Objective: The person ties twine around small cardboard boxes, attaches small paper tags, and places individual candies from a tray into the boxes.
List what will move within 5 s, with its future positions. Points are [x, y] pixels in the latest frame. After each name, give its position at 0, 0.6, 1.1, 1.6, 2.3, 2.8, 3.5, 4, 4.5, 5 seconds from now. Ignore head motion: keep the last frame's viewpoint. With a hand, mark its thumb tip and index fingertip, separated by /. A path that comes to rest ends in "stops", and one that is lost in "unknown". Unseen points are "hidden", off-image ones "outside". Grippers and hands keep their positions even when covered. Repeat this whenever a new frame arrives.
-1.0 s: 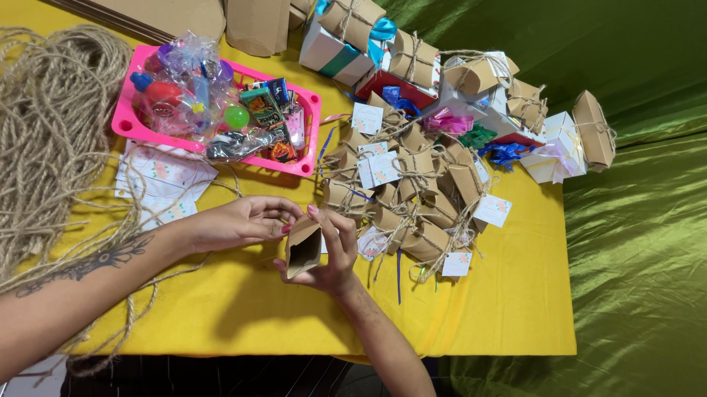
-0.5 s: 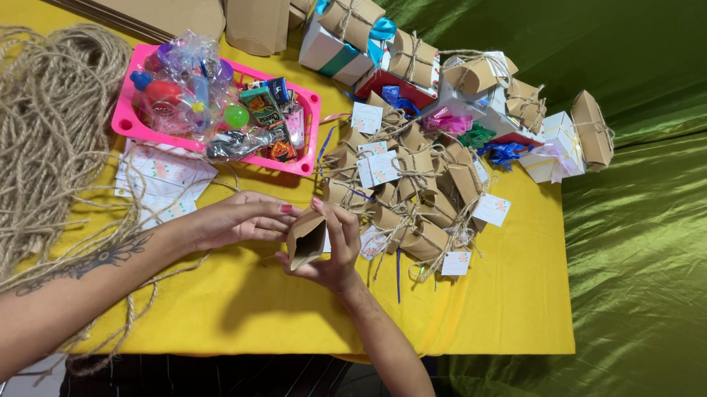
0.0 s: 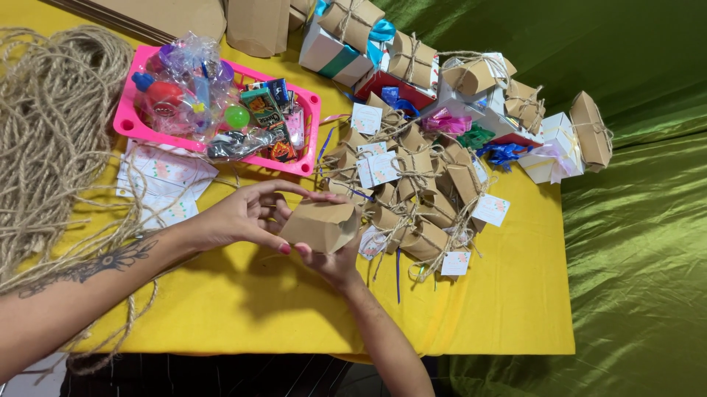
small brown cardboard pillow box: [320, 226] [281, 213] [261, 212] [270, 215] [279, 224] [276, 225] [274, 224] [272, 224] [272, 224] [265, 211]
green Cheese candy packet: [262, 108] [262, 108] [262, 108] [262, 108] [311, 81] [325, 123] [309, 162] [303, 176] [313, 159] [320, 169]
left hand: [285, 251]/[305, 190] [291, 226]/[303, 193] [292, 243]/[289, 177] [287, 248]/[287, 193] [284, 259]/[295, 201] [279, 258]/[291, 200] [286, 257]/[293, 197] [283, 257]/[294, 200] [280, 259]/[288, 200] [281, 243]/[282, 190]
right hand: [291, 247]/[329, 204] [300, 227]/[309, 215] [278, 230]/[280, 231] [301, 198]/[288, 191] [317, 83]/[319, 76] [330, 108]/[326, 121] [307, 133]/[299, 156] [296, 158]/[297, 169] [307, 140]/[309, 156] [312, 176]/[306, 162]

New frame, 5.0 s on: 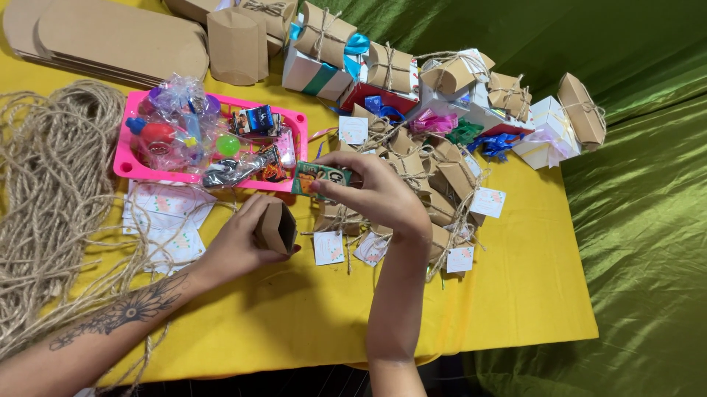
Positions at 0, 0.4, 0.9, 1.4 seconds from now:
green Cheese candy packet: [320, 180] [299, 204] [291, 212] [281, 218]
left hand: [293, 255]/[289, 205] [293, 236]/[275, 194] [296, 245]/[285, 196] [296, 245]/[284, 197]
right hand: [314, 187]/[307, 175] [292, 210]/[290, 198] [280, 210]/[283, 178] [294, 207]/[289, 192]

